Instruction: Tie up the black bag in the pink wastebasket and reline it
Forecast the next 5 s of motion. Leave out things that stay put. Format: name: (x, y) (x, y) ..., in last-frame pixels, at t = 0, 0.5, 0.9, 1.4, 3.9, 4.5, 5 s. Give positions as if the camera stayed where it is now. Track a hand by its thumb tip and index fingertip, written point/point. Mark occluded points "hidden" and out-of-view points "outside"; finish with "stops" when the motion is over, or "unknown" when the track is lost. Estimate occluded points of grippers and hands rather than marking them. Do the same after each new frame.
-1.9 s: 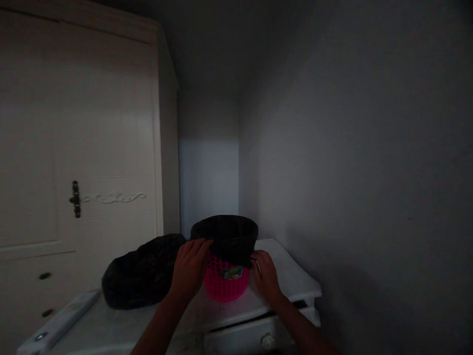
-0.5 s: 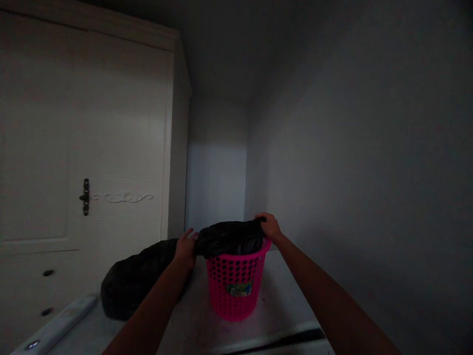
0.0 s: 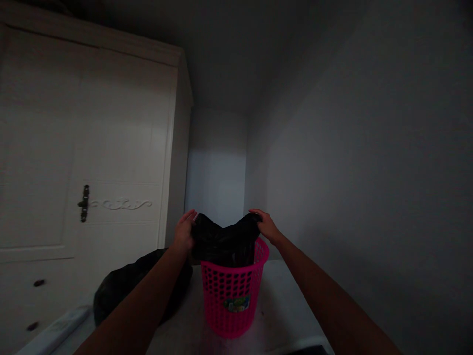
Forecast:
black plastic trash bag: (226, 243) (227, 237) (227, 246) (224, 234) (230, 252) (234, 251) (229, 253)
left hand: (198, 221)/(195, 210) (204, 201)/(201, 185) (196, 201)/(210, 200) (219, 233)/(216, 226) unknown
right hand: (258, 225)/(248, 212) (262, 219)/(259, 210) (230, 247)/(228, 243) (235, 233)/(240, 213) (243, 218)/(241, 224) (231, 221)/(233, 217) (233, 248)/(226, 233)

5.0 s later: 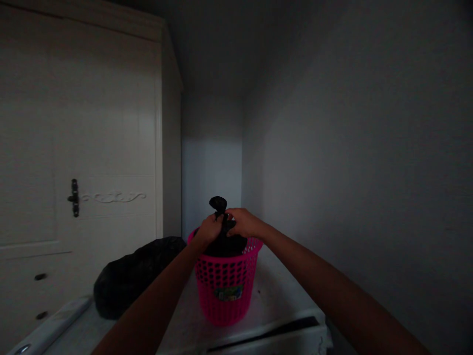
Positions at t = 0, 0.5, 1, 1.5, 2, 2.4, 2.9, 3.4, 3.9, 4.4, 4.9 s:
black plastic trash bag: (225, 240) (224, 241) (225, 239) (225, 237) (225, 238) (224, 240) (223, 240) (223, 239) (223, 239) (221, 237) (215, 241)
left hand: (226, 216)/(224, 219) (225, 214)/(229, 218) (228, 214)/(230, 222) (230, 220)/(232, 213) (230, 221)/(232, 216) (225, 221)/(226, 213) (227, 222)/(230, 215) (221, 223)/(225, 217) (223, 219)/(226, 215) (211, 211)/(214, 218) (192, 221)/(184, 213)
right hand: (229, 235)/(221, 220) (221, 233)/(222, 221) (233, 216)/(233, 218) (239, 211)/(233, 206) (227, 219)/(221, 219) (223, 233)/(219, 218) (223, 231)/(220, 220) (228, 230)/(224, 216) (229, 228)/(228, 210) (239, 227)/(236, 229) (240, 232)/(237, 225)

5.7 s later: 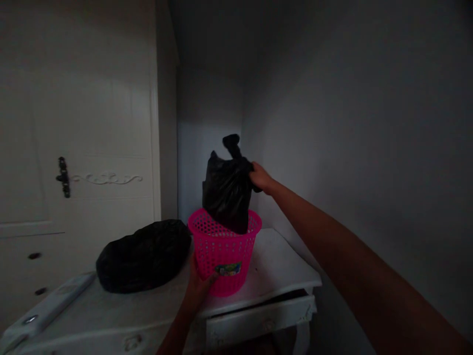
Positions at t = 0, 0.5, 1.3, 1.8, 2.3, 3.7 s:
black plastic trash bag: (266, 197) (288, 185) (282, 252) stops
black plastic trash bag: (144, 256) (144, 256) (147, 252) (166, 234) (195, 207) (235, 211)
left hand: (215, 270)/(198, 248) (209, 263)/(195, 248) (165, 269)/(165, 269) unknown

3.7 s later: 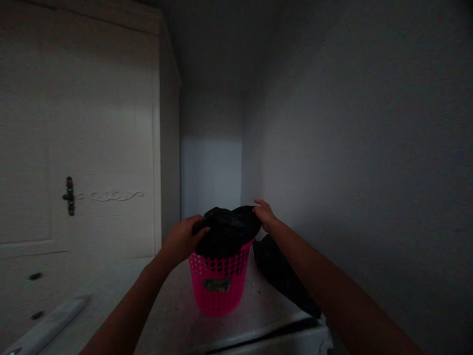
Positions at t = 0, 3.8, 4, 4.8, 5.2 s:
black plastic trash bag: (225, 230) (219, 262) stops
left hand: (209, 228)/(208, 227) (192, 296)/(197, 291) stops

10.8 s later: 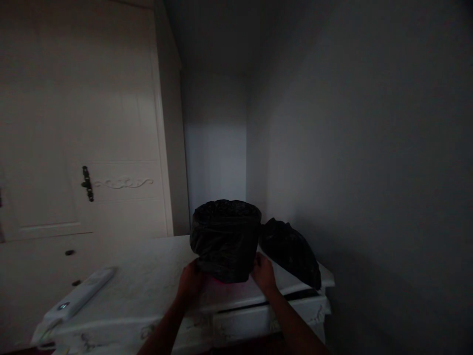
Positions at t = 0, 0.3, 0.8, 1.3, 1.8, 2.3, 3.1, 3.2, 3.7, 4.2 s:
black plastic trash bag: (225, 241) (226, 241) (226, 241) (226, 241) (226, 242) (222, 242) (222, 217) (222, 217) (223, 214) (222, 210)
left hand: (203, 269)/(208, 264) (204, 268)/(207, 264) (204, 268)/(208, 264) (204, 268)/(207, 266) (202, 267)/(206, 265) (187, 251)/(183, 242) (204, 229)/(196, 218) (205, 227)/(196, 219) (201, 223)/(198, 214) (205, 223)/(201, 207)

